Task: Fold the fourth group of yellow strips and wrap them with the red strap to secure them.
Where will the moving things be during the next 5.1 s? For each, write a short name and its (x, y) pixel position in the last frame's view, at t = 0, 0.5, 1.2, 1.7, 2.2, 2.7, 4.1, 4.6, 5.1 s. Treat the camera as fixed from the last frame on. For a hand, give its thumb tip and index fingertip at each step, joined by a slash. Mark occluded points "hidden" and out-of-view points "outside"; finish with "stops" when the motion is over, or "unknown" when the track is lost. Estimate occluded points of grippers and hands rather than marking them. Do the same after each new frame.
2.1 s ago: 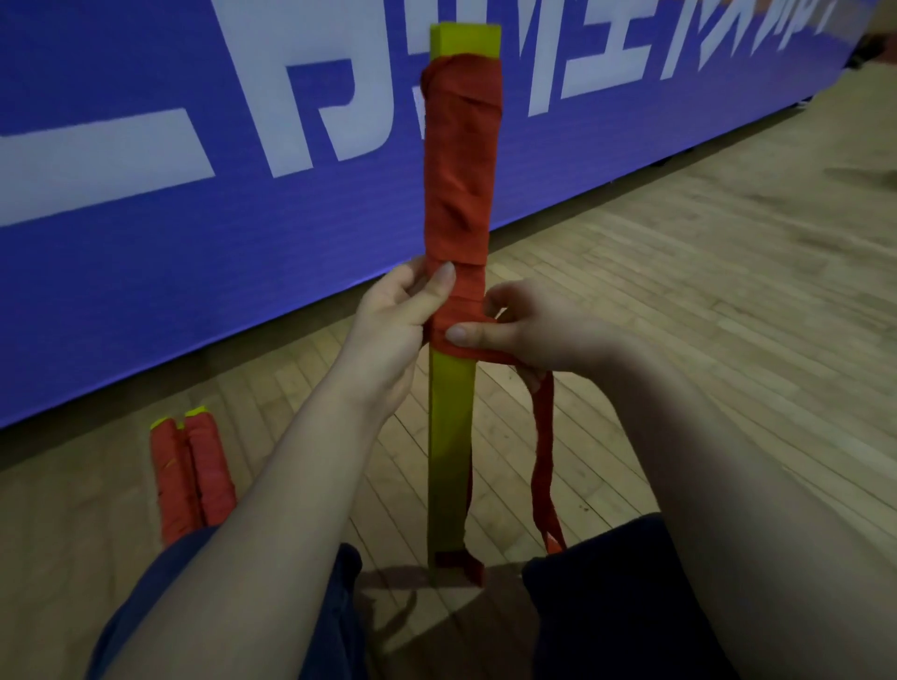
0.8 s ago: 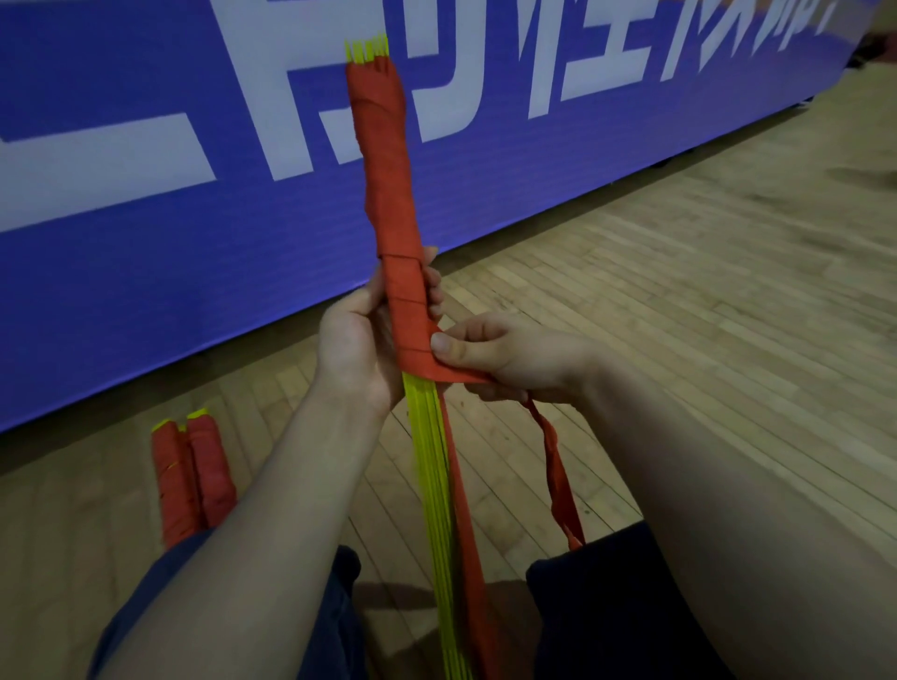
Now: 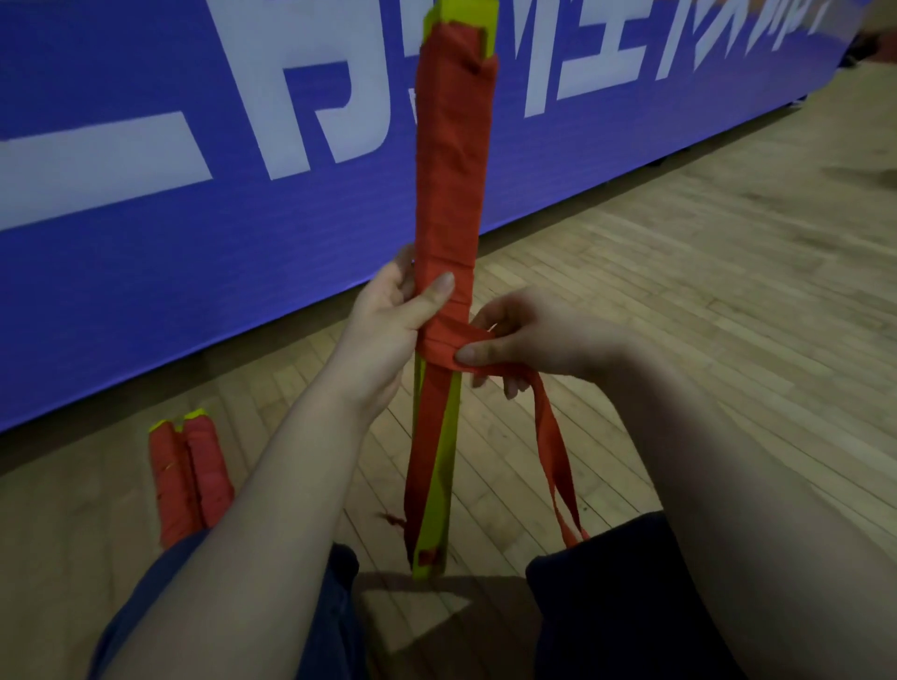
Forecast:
bundle of yellow strips: (442, 320) (420, 327) (420, 341) (409, 359) (422, 355) (445, 348) (402, 357) (439, 336) (438, 275)
red strap: (491, 362) (467, 325) (462, 341) (452, 375) (461, 370) (476, 358) (450, 381) (472, 351) (478, 329)
left hand: (448, 276)/(451, 253) (400, 246)/(433, 252) (386, 259)/(440, 245) unknown
right hand: (454, 355)/(462, 352) (467, 320)/(491, 340) (436, 328)/(458, 343) (413, 350)/(422, 361) (418, 338)/(443, 374) (428, 328)/(456, 361) (412, 356)/(438, 381) (432, 326)/(426, 350) (455, 340)/(467, 324)

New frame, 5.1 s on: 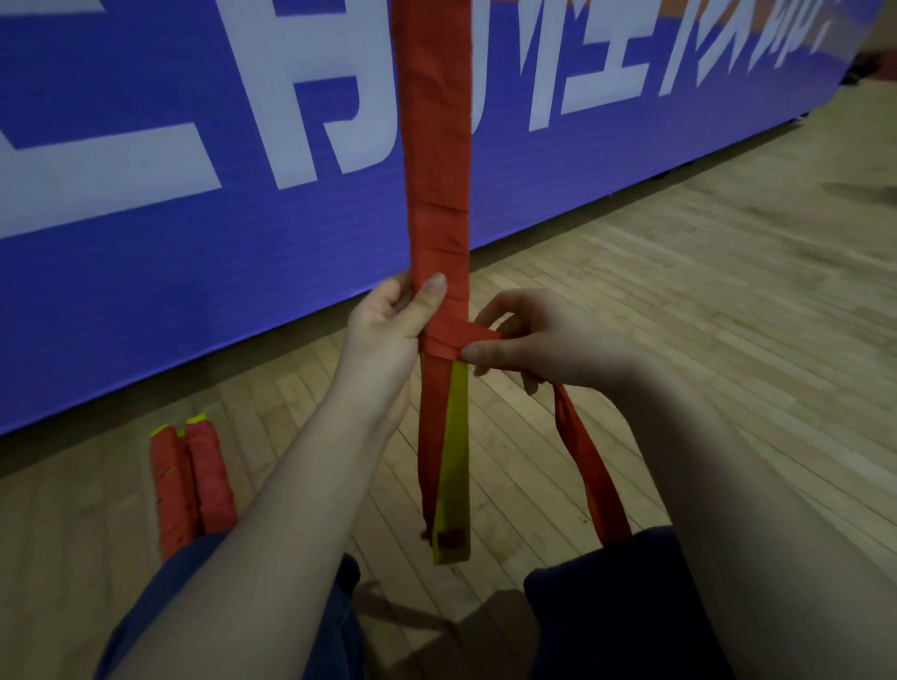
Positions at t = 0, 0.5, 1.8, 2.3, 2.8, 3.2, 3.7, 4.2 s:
bundle of yellow strips: (442, 287) (428, 316) (426, 363) (422, 327) (417, 322) (427, 355) (429, 357) (457, 296)
red strap: (479, 341) (477, 360) (466, 364) (451, 358) (460, 336) (466, 354) (477, 375) (565, 412)
left hand: (445, 275)/(454, 279) (409, 275)/(441, 286) (406, 258)/(449, 298) (415, 267)/(409, 281) (411, 267)/(399, 280) (389, 263)/(445, 289) (366, 251)/(461, 313) (493, 302)/(475, 305)
right hand: (457, 351)/(469, 336) (461, 331)/(486, 366) (447, 381)/(463, 395) (442, 352)/(473, 382) (467, 328)/(503, 362) (452, 349)/(472, 377) (433, 336)/(436, 396) (453, 360)/(448, 351)

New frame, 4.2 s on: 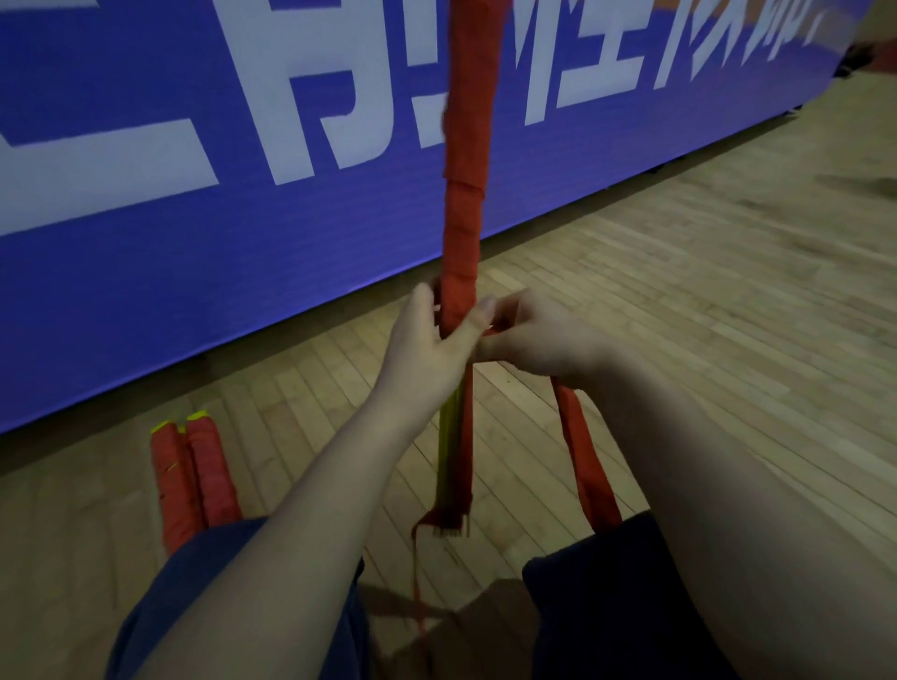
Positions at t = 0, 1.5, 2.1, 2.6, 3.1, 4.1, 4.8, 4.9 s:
bundle of yellow strips: (458, 287) (426, 341) (415, 353) (440, 358) (464, 287) (416, 276) (414, 294) (421, 308)
red strap: (565, 400) (465, 341) (458, 381) (472, 375) (549, 409) (474, 354) (465, 345) (465, 348)
left hand: (494, 293)/(476, 296) (385, 245)/(448, 284) (394, 263)/(436, 290) (407, 263)/(454, 278) (444, 258)/(468, 289) (383, 232)/(424, 282) (379, 232)/(428, 267) (412, 231)/(437, 274)
right hand: (455, 351)/(450, 342) (448, 333)/(486, 352) (424, 353)/(416, 356) (421, 348)/(436, 367) (432, 323)/(443, 315) (443, 320)/(458, 355) (433, 315)/(474, 333) (430, 317)/(464, 335)

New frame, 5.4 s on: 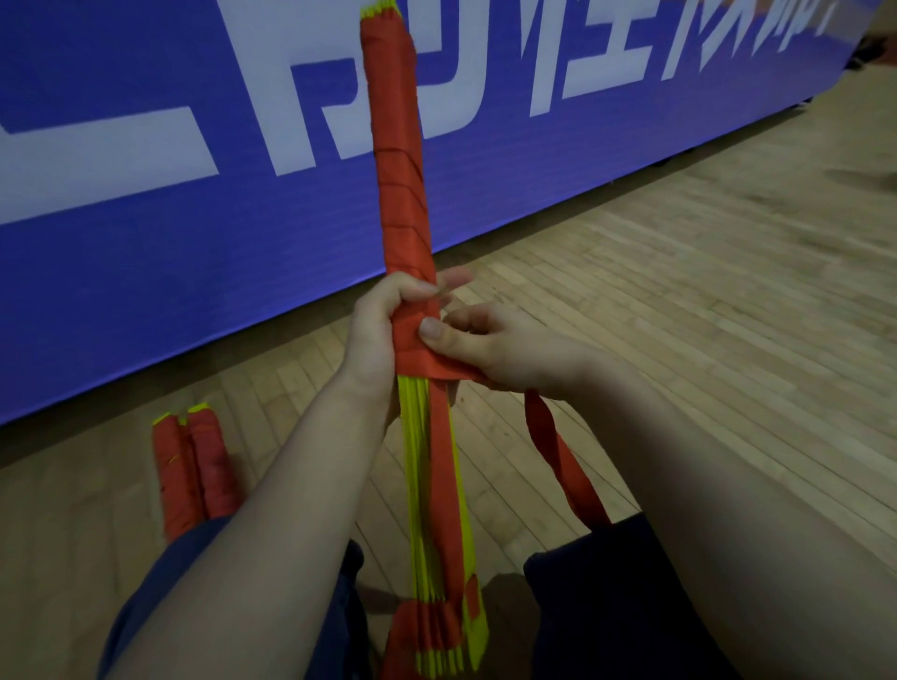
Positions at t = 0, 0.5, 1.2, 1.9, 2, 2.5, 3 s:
bundle of yellow strips: (415, 308) (439, 265) (411, 257) (405, 241) (410, 244) (422, 260) (418, 281)
red strap: (455, 367) (534, 408) (446, 317) (458, 328) (460, 330) (470, 335) (466, 359)
left hand: (438, 290)/(470, 280) (428, 247)/(443, 262) (377, 223)/(418, 287) (415, 217)/(420, 275) (460, 240)/(433, 258) (461, 270)/(444, 262) (424, 250)/(438, 261)
right hand: (409, 323)/(433, 365) (419, 306)/(443, 301) (405, 327)/(422, 301) (448, 313)/(464, 330) (441, 309)/(465, 326) (442, 313)/(476, 335) (415, 334)/(446, 360)

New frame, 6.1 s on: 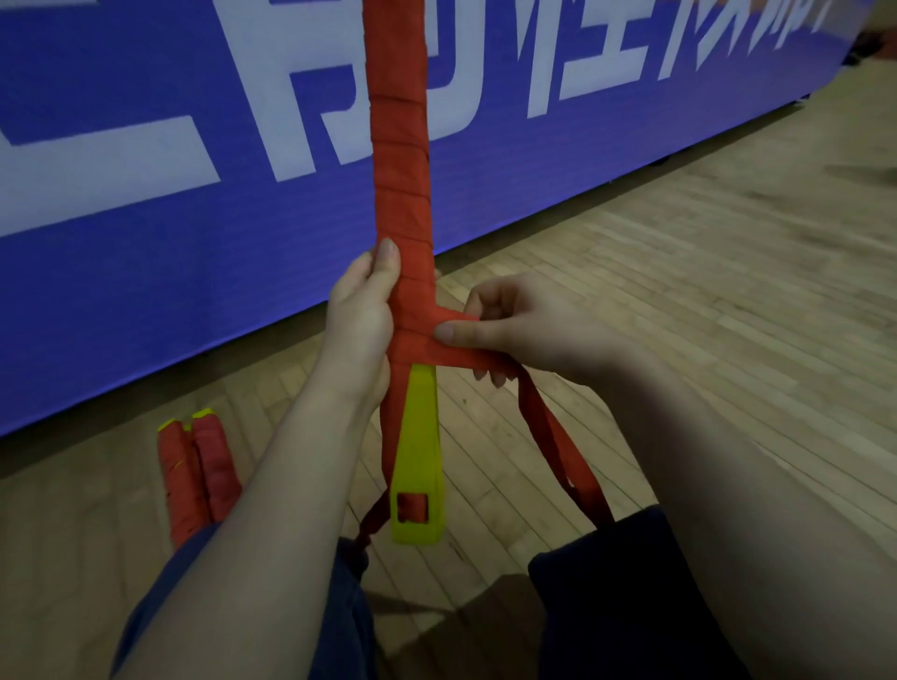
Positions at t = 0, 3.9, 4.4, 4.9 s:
bundle of yellow strips: (408, 245) (493, 228) (585, 223) (561, 230)
red strap: (465, 351) (552, 340) (607, 330) (600, 341)
left hand: (388, 239)/(418, 250) (434, 271)/(479, 320) (502, 440)/(514, 397) (442, 405)/(468, 378)
right hand: (436, 328)/(460, 335) (484, 278)/(478, 275) (560, 242)/(569, 256) (542, 255)/(539, 260)

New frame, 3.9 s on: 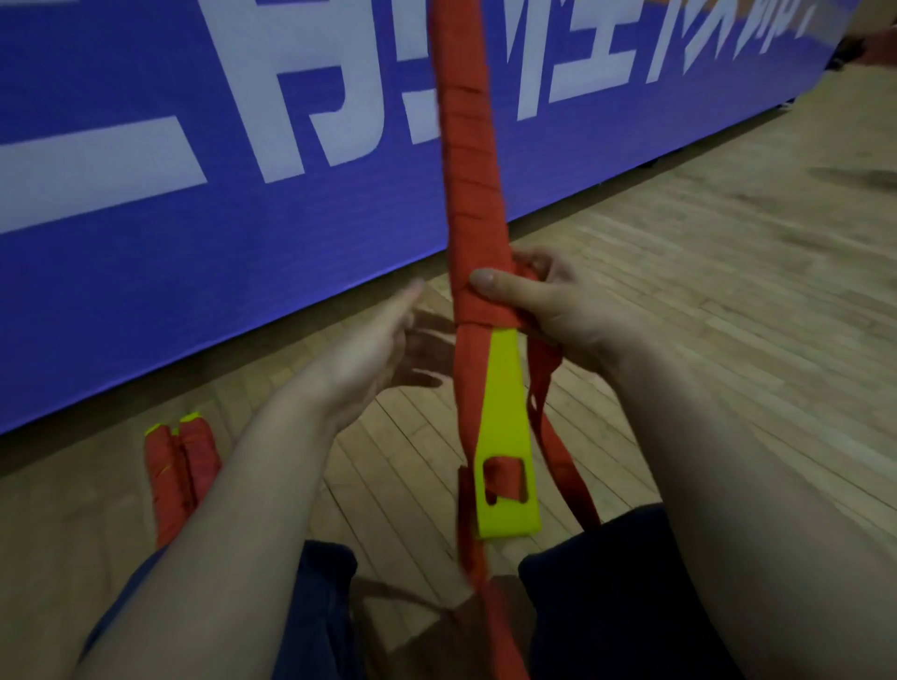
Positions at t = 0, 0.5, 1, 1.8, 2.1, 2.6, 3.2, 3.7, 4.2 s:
bundle of yellow strips: (478, 231) (571, 227) (547, 233) (535, 226) (476, 234) (449, 236) (430, 235) (432, 235) (416, 231)
red strap: (538, 344) (593, 333) (586, 344) (581, 346) (539, 358) (518, 351) (483, 339) (491, 368) (488, 361)
left hand: (421, 274)/(467, 323) (489, 444)/(501, 400) (429, 409)/(455, 382) (441, 292)/(439, 291) (509, 279)/(487, 265) (457, 284)/(457, 273) (436, 266)/(450, 272) (442, 280)/(469, 270) (418, 256)/(452, 232)
right hand: (469, 282)/(464, 279) (547, 245)/(555, 259) (527, 259)/(525, 263) (519, 282)/(512, 266) (471, 296)/(456, 280) (453, 317)/(438, 297) (464, 301)/(471, 322) (456, 330)/(457, 372) (443, 320)/(428, 338)

